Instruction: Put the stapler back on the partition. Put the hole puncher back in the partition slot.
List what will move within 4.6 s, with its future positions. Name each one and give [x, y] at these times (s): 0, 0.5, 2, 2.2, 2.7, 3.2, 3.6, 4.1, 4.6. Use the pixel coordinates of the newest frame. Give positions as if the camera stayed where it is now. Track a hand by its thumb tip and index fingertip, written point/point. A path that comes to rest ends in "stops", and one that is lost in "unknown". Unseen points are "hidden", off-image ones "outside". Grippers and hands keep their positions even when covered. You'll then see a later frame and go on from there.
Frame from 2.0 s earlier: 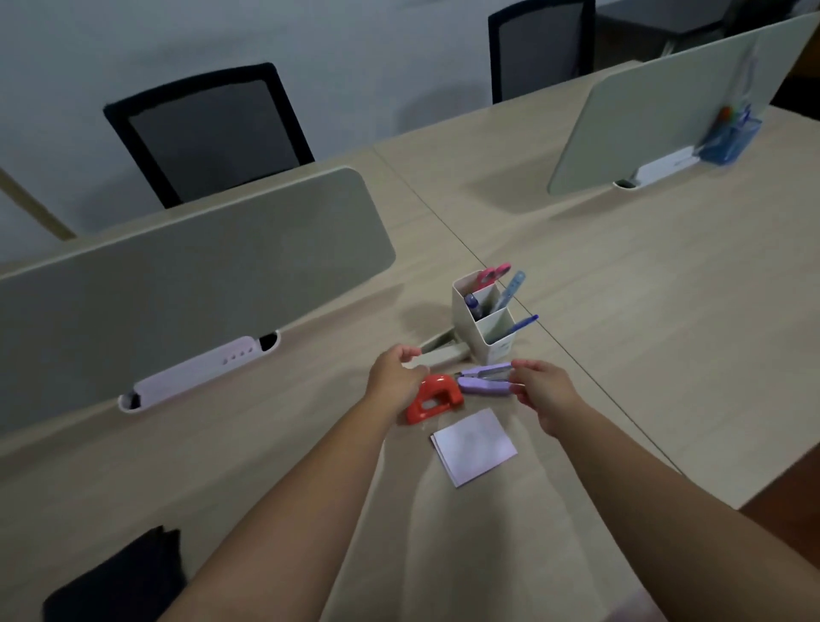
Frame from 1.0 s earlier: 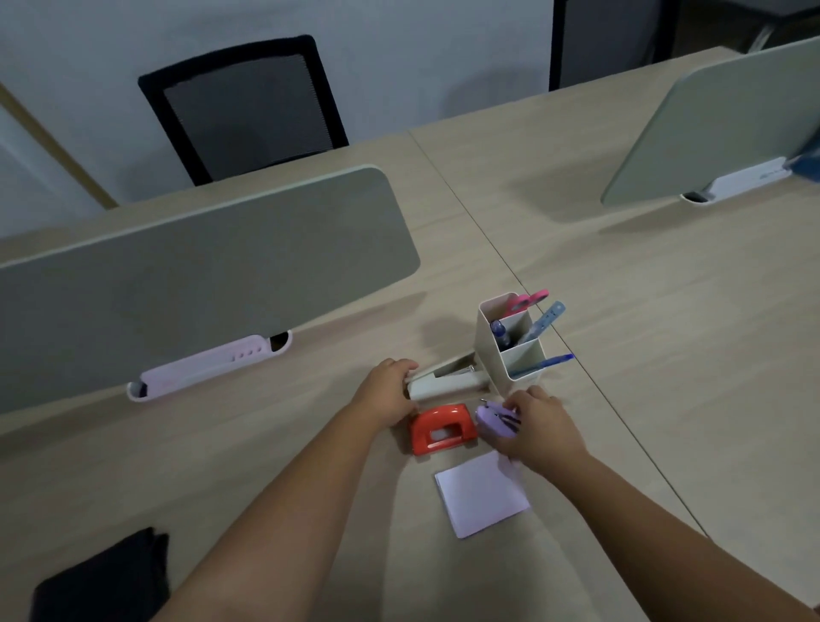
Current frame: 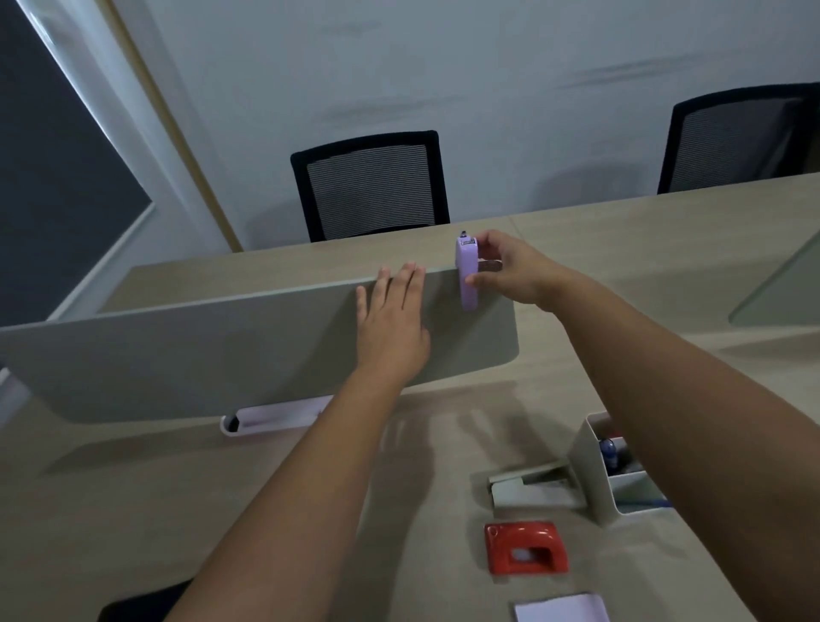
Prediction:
beige stapler: [534, 489] [534, 489] [438, 265] [442, 280] stops
red hole puncher: [525, 548] [525, 548] [473, 516] [464, 514] [422, 516] [360, 465] [363, 430] stops
pale purple sticky notes: [561, 610] [561, 610] [561, 610] [561, 610] [561, 610] [561, 610] [561, 610] [561, 610] outside
left hand: [417, 325]/[416, 264] [447, 418]/[444, 370] [452, 514]/[449, 517] [441, 516]/[440, 514] [403, 512]/[403, 512] [343, 479]/[339, 464] [348, 438]/[343, 427] [473, 611]/[447, 542] outside/[529, 587]
right hand: [470, 282]/[466, 255] [516, 459]/[495, 439] [432, 260]/[437, 224] [441, 278]/[447, 236] [443, 501]/[443, 479] [375, 471]/[385, 466] [377, 436]/[387, 432] [510, 584]/[516, 535] outside/[568, 588]

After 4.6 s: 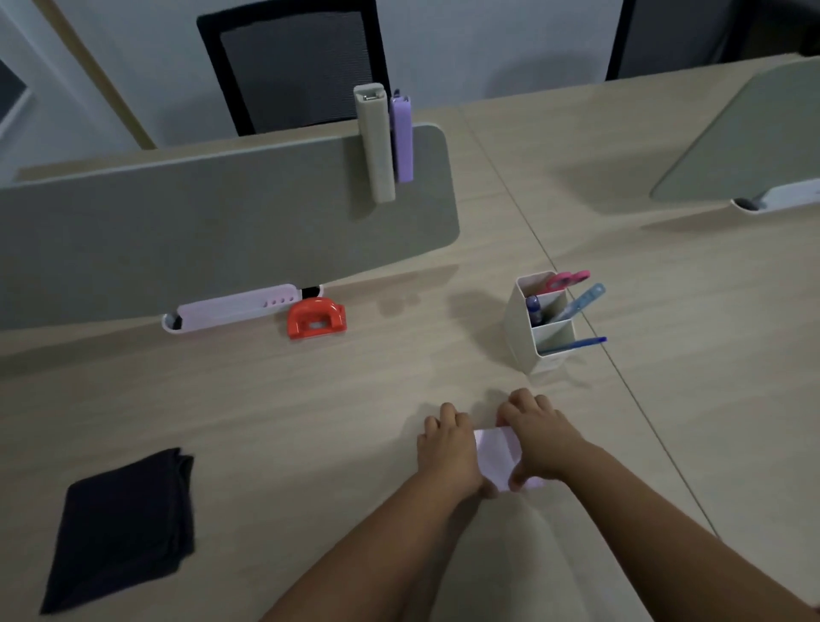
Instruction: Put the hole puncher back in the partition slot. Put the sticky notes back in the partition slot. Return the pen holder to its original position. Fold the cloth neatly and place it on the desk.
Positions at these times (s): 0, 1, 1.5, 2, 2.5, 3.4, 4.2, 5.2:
pale purple sticky notes: [500, 458] [390, 426] [233, 306] [224, 300] stops
white pen holder with pens: [541, 323] [541, 323] [541, 323] [541, 323] [541, 323] [532, 319] [369, 293] [354, 288]
left hand: [506, 487]/[465, 424] [366, 437]/[363, 413] [202, 318]/[209, 311] [199, 313]/[199, 310] [252, 342]/[245, 336] [520, 358]/[524, 326] [353, 335]/[359, 301] [269, 428]/[263, 394]
right hand: [504, 487]/[497, 421] [418, 422]/[409, 406] [263, 304]/[258, 302] [251, 292]/[253, 288] [364, 320]/[362, 308] [561, 334]/[546, 326] [388, 311]/[378, 296] [347, 394]/[341, 387]

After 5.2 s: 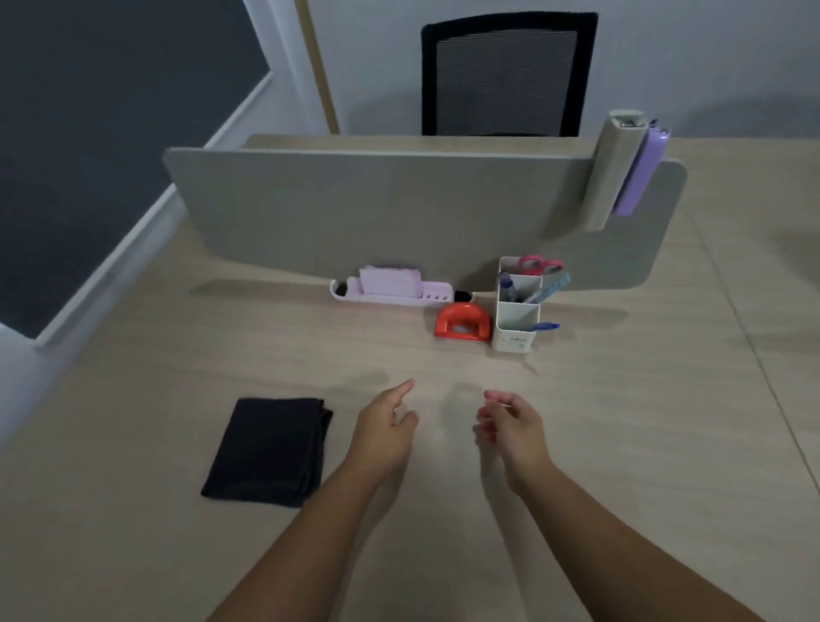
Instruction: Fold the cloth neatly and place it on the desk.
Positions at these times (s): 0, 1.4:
left hand: [412, 414]/[412, 380] [235, 508]/[240, 499]
right hand: [489, 408]/[484, 399] [294, 487]/[305, 498]

